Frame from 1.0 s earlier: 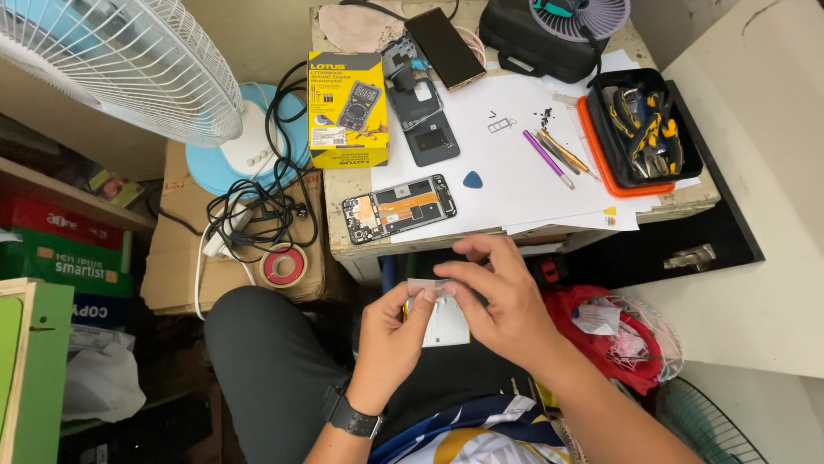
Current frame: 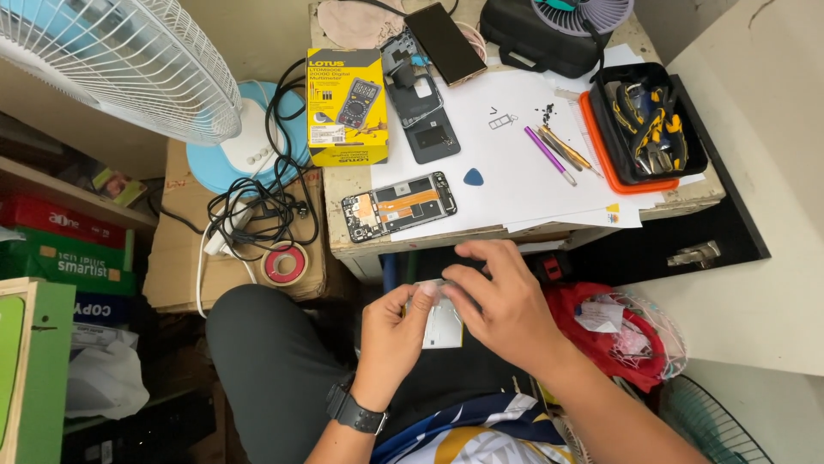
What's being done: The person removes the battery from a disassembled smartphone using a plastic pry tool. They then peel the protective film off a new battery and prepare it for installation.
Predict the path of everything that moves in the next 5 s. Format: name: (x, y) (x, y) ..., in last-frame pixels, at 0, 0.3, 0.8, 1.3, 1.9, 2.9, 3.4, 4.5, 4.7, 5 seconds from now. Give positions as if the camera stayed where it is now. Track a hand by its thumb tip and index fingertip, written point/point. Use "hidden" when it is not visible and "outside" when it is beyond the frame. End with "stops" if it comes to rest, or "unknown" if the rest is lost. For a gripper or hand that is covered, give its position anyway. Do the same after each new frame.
white phone battery with yellow edges and green pull tab: (435, 316) (435, 316) (440, 317) (446, 308) (449, 300) (455, 310) (453, 318) (434, 329) (426, 310) (406, 299)
left hand: (432, 287)/(442, 304) (432, 287)/(442, 308) (442, 306)/(432, 275) (445, 333)/(441, 283) (445, 310)/(448, 295) (442, 315)/(444, 292) (438, 314)/(443, 306) (417, 311)/(424, 302) (423, 306)/(408, 263) (406, 300)/(407, 272)
right hand: (449, 284)/(450, 275) (457, 274)/(454, 273) (462, 280)/(455, 279) (467, 287)/(459, 283) (469, 297)/(463, 293) (483, 306)/(479, 304) (486, 310)/(471, 304) (457, 322)/(449, 308) (452, 309)/(452, 291) (438, 318)/(435, 296)

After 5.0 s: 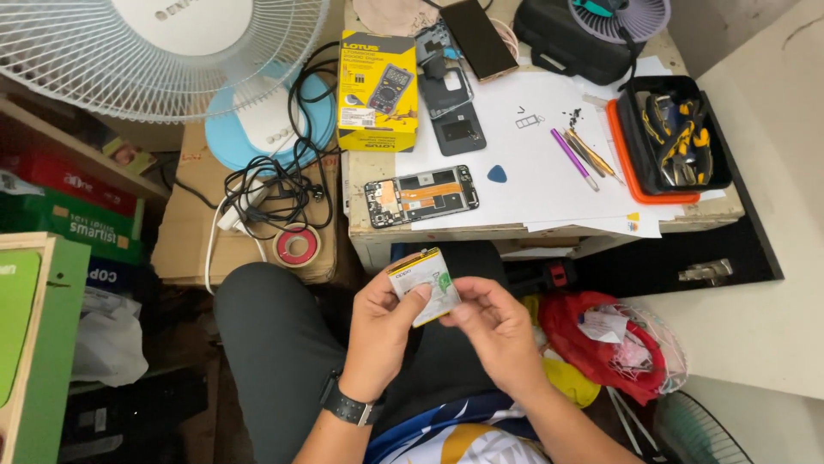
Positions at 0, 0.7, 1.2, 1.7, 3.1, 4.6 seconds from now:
white phone battery with yellow edges and green pull tab: (425, 287) (431, 307) (434, 304) (441, 300) (443, 306) (433, 290)
left hand: (426, 288)/(428, 261) (436, 298)/(438, 257) (442, 294)/(446, 260) (443, 297)/(446, 260) (438, 290)/(440, 268) (407, 278)/(422, 266)
right hand: (456, 308)/(453, 288) (460, 291)/(452, 275) (467, 286)/(457, 267) (468, 280)/(465, 264) (472, 289)/(464, 269) (454, 303)/(445, 291)

